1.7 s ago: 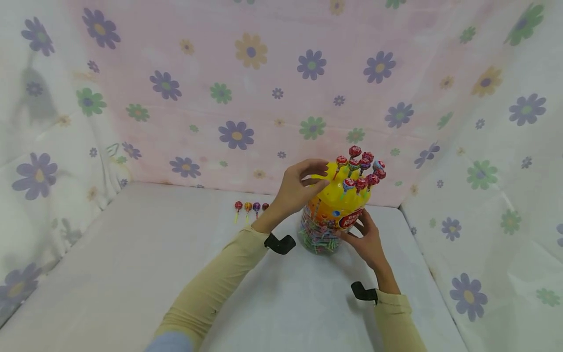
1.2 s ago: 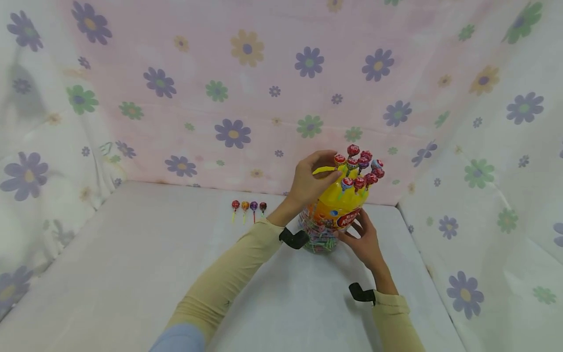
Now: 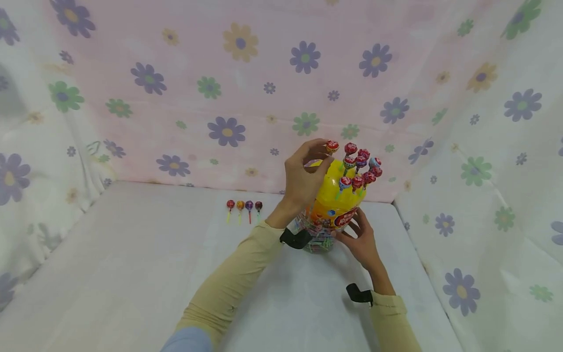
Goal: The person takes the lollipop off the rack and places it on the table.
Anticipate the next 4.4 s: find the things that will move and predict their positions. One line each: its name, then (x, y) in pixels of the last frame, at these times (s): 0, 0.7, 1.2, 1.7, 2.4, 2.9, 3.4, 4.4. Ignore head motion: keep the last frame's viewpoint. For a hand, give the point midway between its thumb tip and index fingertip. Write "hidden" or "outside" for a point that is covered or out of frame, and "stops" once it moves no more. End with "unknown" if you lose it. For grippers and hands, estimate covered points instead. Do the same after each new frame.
orange lollipop with red stick: (332, 147) (278, 176) (246, 200) (224, 209) (219, 204) stops
left hand: (326, 151) (274, 179) (241, 203) (218, 211) (212, 206) (214, 207) (212, 205) (282, 208)

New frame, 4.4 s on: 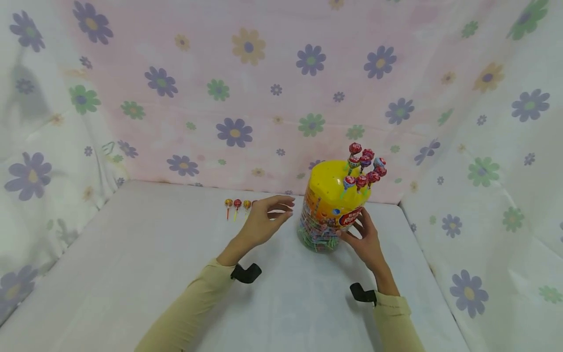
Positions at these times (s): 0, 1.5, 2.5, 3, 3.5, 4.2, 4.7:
blue lollipop with green stick: (349, 182) (350, 182) (309, 190) (272, 211) (236, 223) (211, 217) (216, 204)
left hand: (288, 206) (345, 183) (304, 192) (269, 212) (232, 225) (207, 219) (211, 206)

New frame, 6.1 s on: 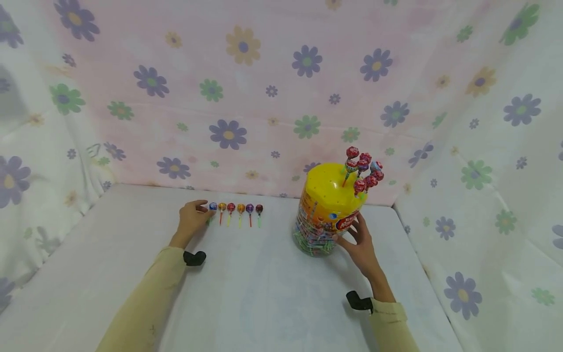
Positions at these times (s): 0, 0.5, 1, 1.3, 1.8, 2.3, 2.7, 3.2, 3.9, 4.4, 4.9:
green lollipop with red stick: (351, 165) (351, 165) (351, 165) (351, 165) (351, 165) (352, 167) (347, 158) (278, 184) (205, 214) (200, 214) (204, 207)
left hand: (205, 206) (227, 205) (283, 199) (313, 185) (339, 169) (347, 170) (341, 161) (274, 186) (199, 214) (194, 214) (198, 207)

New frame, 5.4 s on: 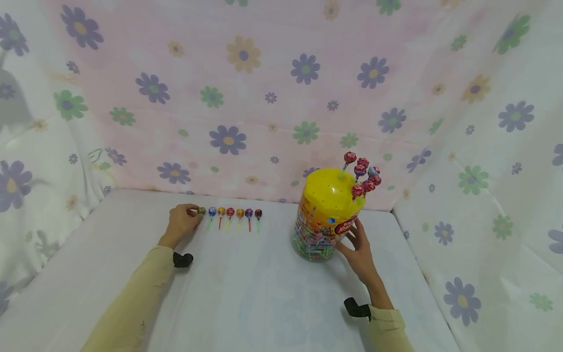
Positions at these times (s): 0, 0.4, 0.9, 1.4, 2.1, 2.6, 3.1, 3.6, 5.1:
dark red lollipop with green stick: (349, 157) (349, 157) (349, 157) (349, 157) (349, 156) (348, 156) (345, 146) (314, 159) (253, 222)
left hand: (195, 211) (192, 212) (197, 213) (265, 186) (342, 157) (344, 157) (340, 148) (308, 161) (248, 224)

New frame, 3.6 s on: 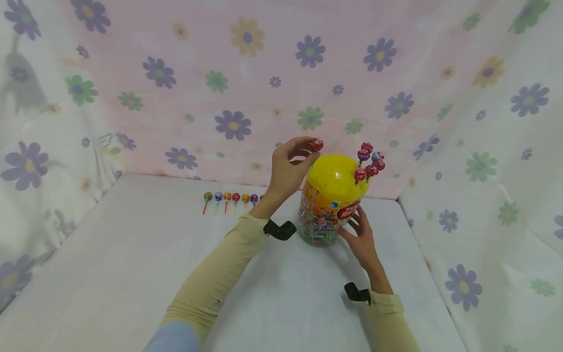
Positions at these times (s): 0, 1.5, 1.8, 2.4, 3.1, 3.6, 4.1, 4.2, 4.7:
dark red lollipop with green stick: (317, 145) (258, 208) stops
left hand: (311, 147) (253, 210) (253, 212) (252, 211) (315, 193) (359, 174) (358, 177) (358, 176) (358, 165)

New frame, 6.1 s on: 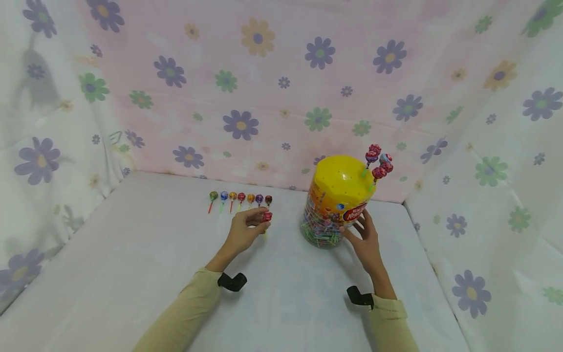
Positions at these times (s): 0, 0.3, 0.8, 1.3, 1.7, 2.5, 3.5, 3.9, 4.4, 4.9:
red lollipop with yellow stick: (267, 216) (253, 216) (254, 208) stops
purple lollipop with blue stick: (371, 156) (371, 156) (371, 156) (371, 156) (371, 156) (371, 156) (371, 156) (374, 158) (373, 150) (352, 159)
left hand: (264, 216) (249, 216) (250, 210) (251, 210) (249, 211) (292, 193) (365, 157) (368, 159) (365, 152) (345, 161)

